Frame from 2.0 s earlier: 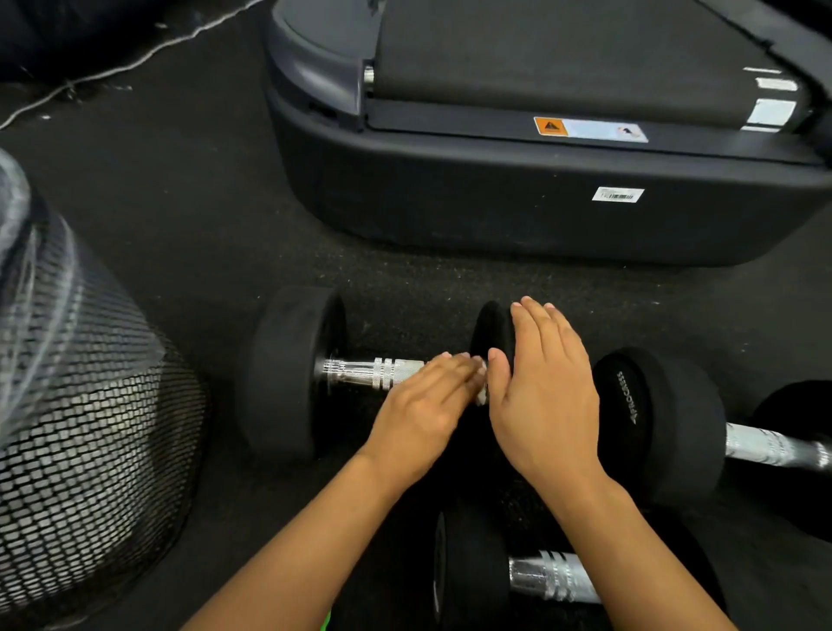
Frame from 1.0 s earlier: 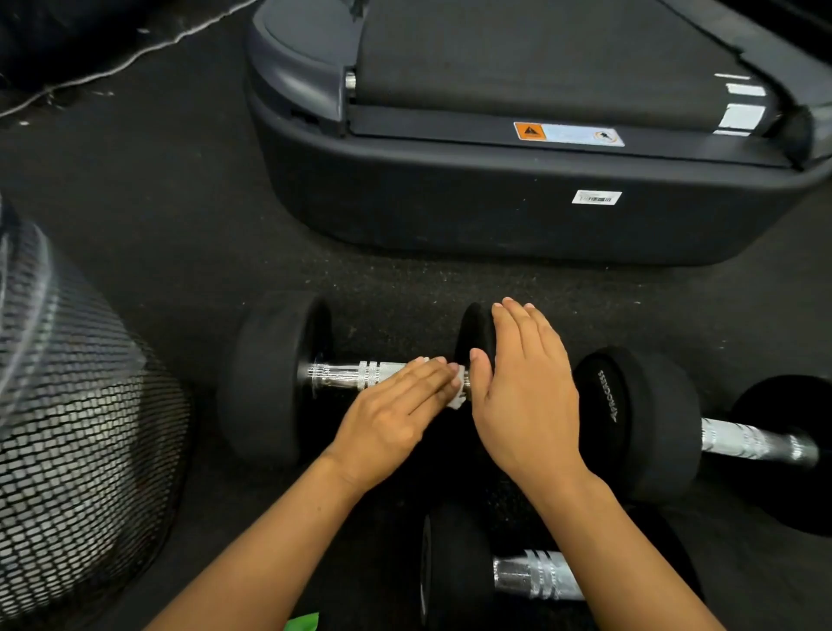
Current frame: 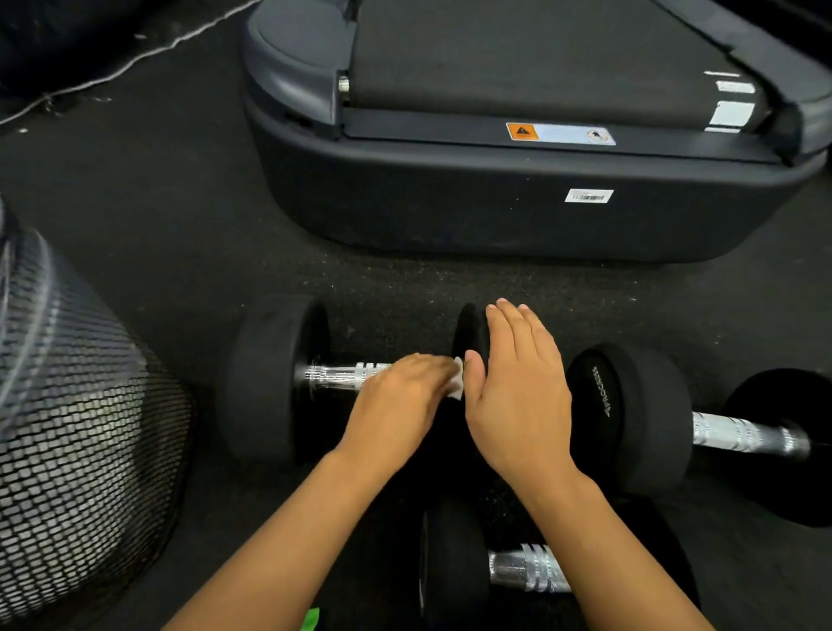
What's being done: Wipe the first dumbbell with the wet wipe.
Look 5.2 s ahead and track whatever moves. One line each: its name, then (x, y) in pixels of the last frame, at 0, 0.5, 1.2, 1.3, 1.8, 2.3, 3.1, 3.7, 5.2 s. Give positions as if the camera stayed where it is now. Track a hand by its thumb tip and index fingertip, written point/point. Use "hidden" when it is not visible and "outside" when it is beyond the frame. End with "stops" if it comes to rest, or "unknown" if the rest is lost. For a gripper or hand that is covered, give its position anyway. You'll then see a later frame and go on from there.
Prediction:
white wet wipe: (455, 379) (458, 386) (440, 375) (447, 377) (417, 380) (420, 375) (446, 375) (440, 384) (343, 375)
left hand: (449, 375)/(457, 365) (440, 385)/(448, 368) (438, 375)/(439, 366) (442, 385)/(443, 368) (414, 388)/(416, 365) (411, 373)/(420, 360) (435, 372)/(446, 366) (430, 394)/(439, 367) (309, 399)/(306, 323)
right hand: (475, 347)/(498, 310) (474, 345)/(498, 308) (474, 346)/(497, 309) (476, 346)/(497, 310) (473, 350)/(495, 311) (474, 346)/(495, 308) (475, 349)/(496, 311) (473, 350)/(494, 311) (354, 397)/(341, 374)

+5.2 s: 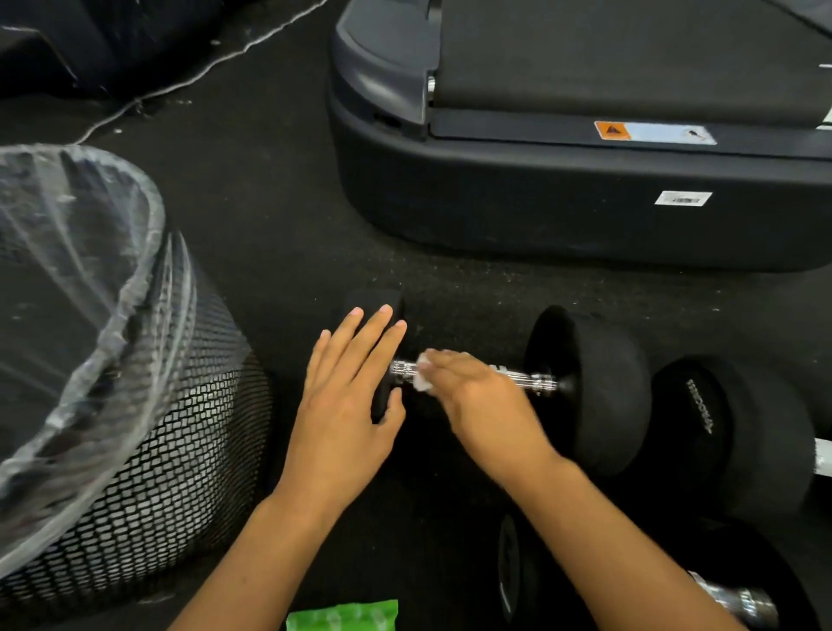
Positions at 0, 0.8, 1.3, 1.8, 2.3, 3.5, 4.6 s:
white wet wipe: (424, 372) (406, 363) (453, 363) (427, 382) (496, 370) (537, 380) (539, 386)
left hand: (397, 393)/(400, 319) (398, 390)/(400, 318) (397, 390)/(399, 319) (400, 390)/(398, 317) (487, 374)/(496, 346) (519, 395)/(526, 375) (531, 392)/(535, 374)
right hand: (435, 395)/(422, 371) (424, 380)/(405, 356) (456, 349)/(453, 356) (453, 390)/(421, 371) (506, 372)/(496, 355) (572, 350)/(574, 304) (576, 351)/(574, 307)

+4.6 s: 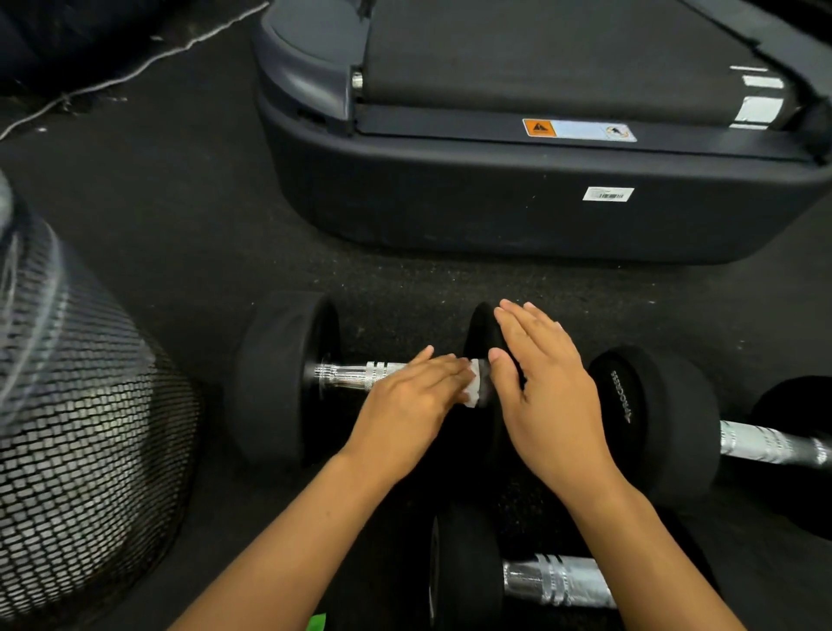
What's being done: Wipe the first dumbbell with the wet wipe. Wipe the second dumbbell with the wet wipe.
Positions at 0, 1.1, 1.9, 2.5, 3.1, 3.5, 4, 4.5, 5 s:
white wet wipe: (469, 384) (450, 379) (535, 568) (522, 556) (509, 559) (516, 568) stops
left hand: (460, 391)/(467, 372) (434, 392)/(445, 359) outside/(508, 514) outside/(514, 520) outside/(514, 516) outside/(514, 507) stops
right hand: (495, 347)/(496, 303) (489, 349)/(494, 301) (552, 584)/(546, 577) (526, 553)/(523, 574) (508, 546)/(516, 564) (513, 556)/(505, 565) (509, 549)/(516, 573) (512, 562)/(515, 573) (507, 554)/(522, 579)

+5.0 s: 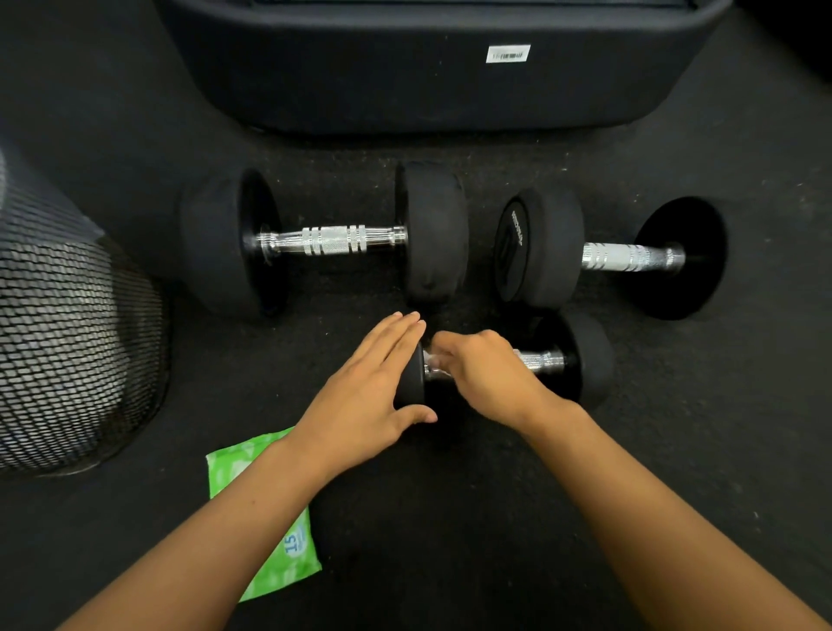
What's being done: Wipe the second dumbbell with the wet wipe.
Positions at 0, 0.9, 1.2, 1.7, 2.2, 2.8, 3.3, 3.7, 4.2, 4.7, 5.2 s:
white wet wipe: (434, 360) (446, 379) (445, 380) (435, 353) (437, 354) (435, 358) (433, 362) (445, 366) (444, 361) (455, 354) (446, 352)
left hand: (440, 411)/(428, 312) (441, 412)/(427, 313) (441, 412)/(427, 313) (440, 410)/(426, 311) (441, 409)/(427, 310) (436, 417)/(429, 331) (437, 409)/(432, 327) stops
right hand: (431, 353)/(441, 365) (461, 387)/(450, 363) (456, 388)/(446, 362) (451, 354)/(446, 367) (446, 347)/(448, 359) (441, 369)/(428, 363) (445, 366)/(433, 363) (461, 372)/(449, 352) (466, 373)/(447, 356) (471, 352)/(461, 362) (458, 348)/(450, 353)

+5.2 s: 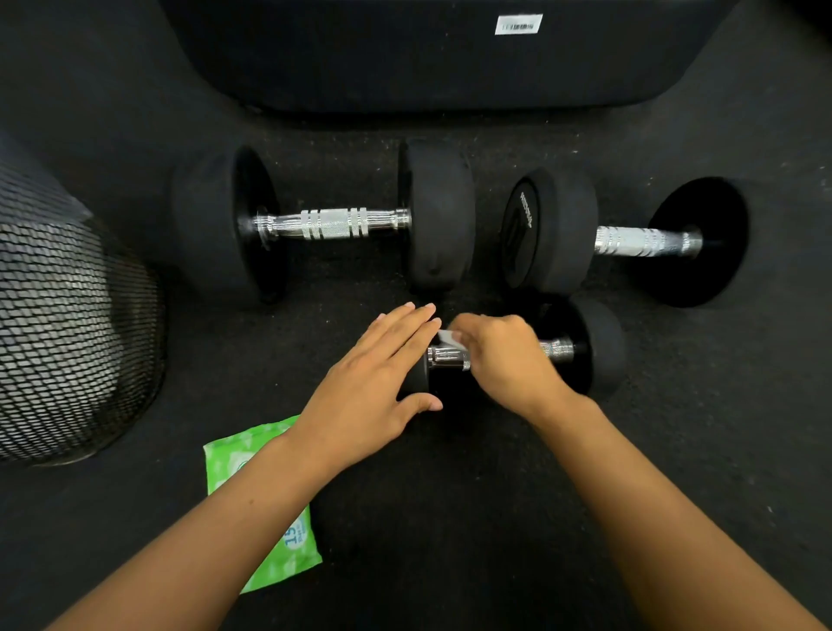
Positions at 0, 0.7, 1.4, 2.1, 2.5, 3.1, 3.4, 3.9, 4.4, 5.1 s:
white wet wipe: (451, 341) (438, 368) (477, 349) (472, 342) (465, 351) (443, 358) (452, 354) (478, 348) (494, 345) (517, 354)
left hand: (442, 398)/(438, 312) (443, 401)/(438, 315) (442, 400)/(438, 313) (444, 399)/(439, 313) (443, 402)/(439, 315) (443, 401)/(439, 314) (444, 400)/(440, 312) (442, 401)/(440, 312) (443, 400)/(439, 313) (513, 352)/(518, 325)
right hand: (464, 336)/(455, 342) (453, 379)/(442, 353) (494, 352)/(480, 336) (483, 340)/(475, 334) (483, 363)/(470, 343) (463, 365)/(448, 343) (476, 361)/(457, 339) (506, 362)/(485, 338) (519, 355)/(494, 331) (514, 351)/(525, 327)

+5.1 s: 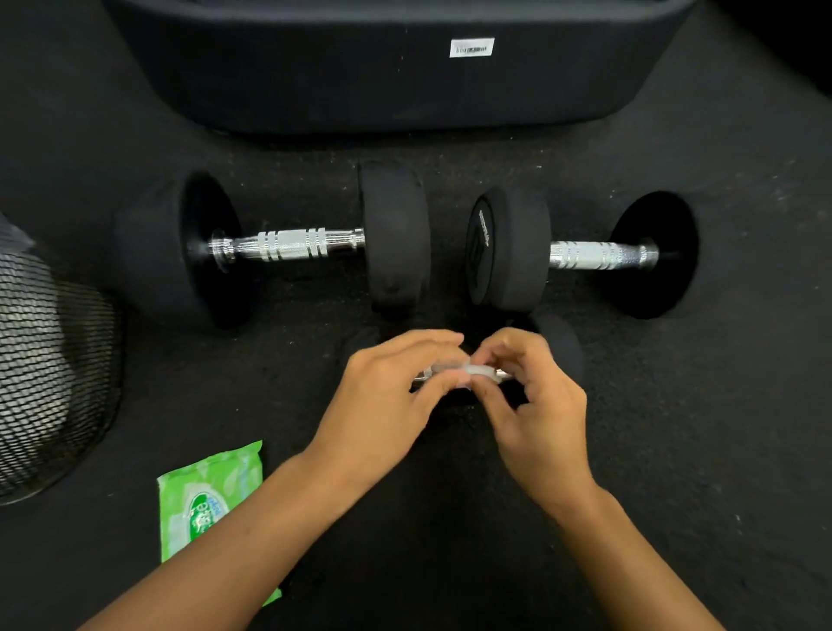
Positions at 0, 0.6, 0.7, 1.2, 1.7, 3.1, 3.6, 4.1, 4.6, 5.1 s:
white wet wipe: (468, 372) (482, 373) (482, 373) (482, 368) (492, 370) (469, 353) (467, 361) (486, 366) (490, 359) (497, 375)
left hand: (464, 371)/(469, 343) (457, 395)/(467, 362) (459, 380)/(474, 346) (459, 388)/(470, 356) (469, 382)/(476, 364) (455, 352)/(458, 344) (442, 389)/(443, 367) (461, 383)/(464, 366) (480, 370)/(484, 353) (473, 382)/(486, 362)
right hand: (467, 369)/(473, 346) (521, 362)/(551, 307) (523, 359)/(551, 306) (528, 358)/(544, 310) stops

